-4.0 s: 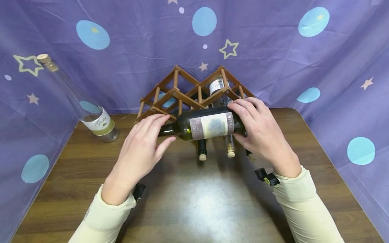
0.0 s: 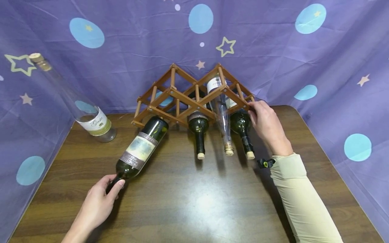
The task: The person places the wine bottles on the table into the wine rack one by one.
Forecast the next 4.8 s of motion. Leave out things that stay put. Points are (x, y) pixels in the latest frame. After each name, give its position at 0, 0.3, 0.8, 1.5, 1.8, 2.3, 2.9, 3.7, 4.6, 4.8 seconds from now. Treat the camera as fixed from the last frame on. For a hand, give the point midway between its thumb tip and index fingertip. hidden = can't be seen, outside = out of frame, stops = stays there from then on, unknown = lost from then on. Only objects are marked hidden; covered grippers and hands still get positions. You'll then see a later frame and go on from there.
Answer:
dark green wine bottle with a picture label: (140, 149) (140, 146) (146, 142) (152, 136) (154, 133) (155, 128) (156, 124) (157, 118) stops
left hand: (117, 178) (121, 177) (130, 173) (142, 168) (146, 165) (148, 157) (149, 149) (150, 141) stops

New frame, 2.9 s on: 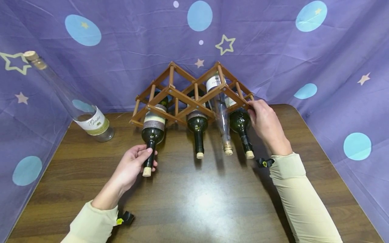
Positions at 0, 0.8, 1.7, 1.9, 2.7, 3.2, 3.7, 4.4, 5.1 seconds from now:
left hand: (147, 148) (149, 140) (147, 139) (146, 139) (132, 132) (113, 127) (89, 121) (82, 116) (82, 116)
right hand: (244, 106) (244, 106) (244, 106) (244, 107) (246, 105) (248, 109) (249, 116) (250, 124) (250, 125)

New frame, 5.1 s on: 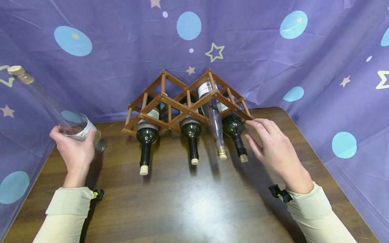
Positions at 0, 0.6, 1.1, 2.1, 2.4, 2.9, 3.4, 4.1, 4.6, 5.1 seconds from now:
tall clear wine bottle with a white and yellow-green label: (65, 117) (59, 118) (60, 117) (91, 116) (107, 117) (130, 119) (146, 124) (154, 129) (155, 129) (164, 127)
left hand: (73, 126) (70, 125) (74, 122) (110, 125) (125, 126) (147, 129) (161, 133) (171, 138) (172, 135) (166, 131)
right hand: (242, 129) (241, 127) (240, 123) (227, 120) (219, 122) (202, 131) (190, 138) (188, 140) (191, 137) (199, 131)

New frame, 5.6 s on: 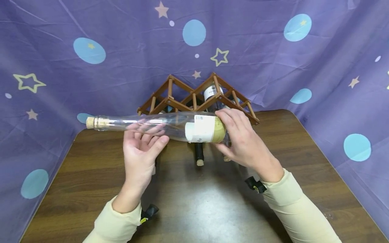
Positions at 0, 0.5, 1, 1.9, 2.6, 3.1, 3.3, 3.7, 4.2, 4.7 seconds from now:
tall clear wine bottle with a white and yellow-green label: (176, 126) (188, 127) (192, 130) (189, 138) (188, 143) (186, 146) (185, 145) (184, 145) (183, 144) (175, 147)
left hand: (152, 129) (134, 126) (149, 129) (165, 138) (172, 146) (169, 149) (168, 151) (166, 153) (164, 158) (159, 165)
right hand: (211, 128) (223, 127) (226, 127) (223, 131) (220, 133) (217, 130) (218, 129) (221, 123) (234, 111) (242, 108)

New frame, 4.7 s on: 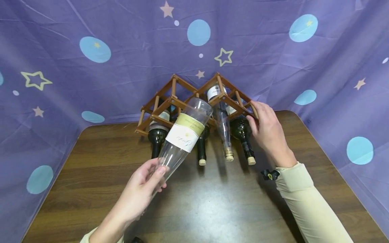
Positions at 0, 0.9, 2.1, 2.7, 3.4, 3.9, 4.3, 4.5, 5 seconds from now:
tall clear wine bottle with a white and yellow-green label: (178, 146) (167, 150) (169, 142) (172, 135) (175, 126) (176, 119) (176, 115) stops
left hand: (162, 164) (155, 176) (160, 164) (162, 159) (167, 147) (167, 138) (171, 133) stops

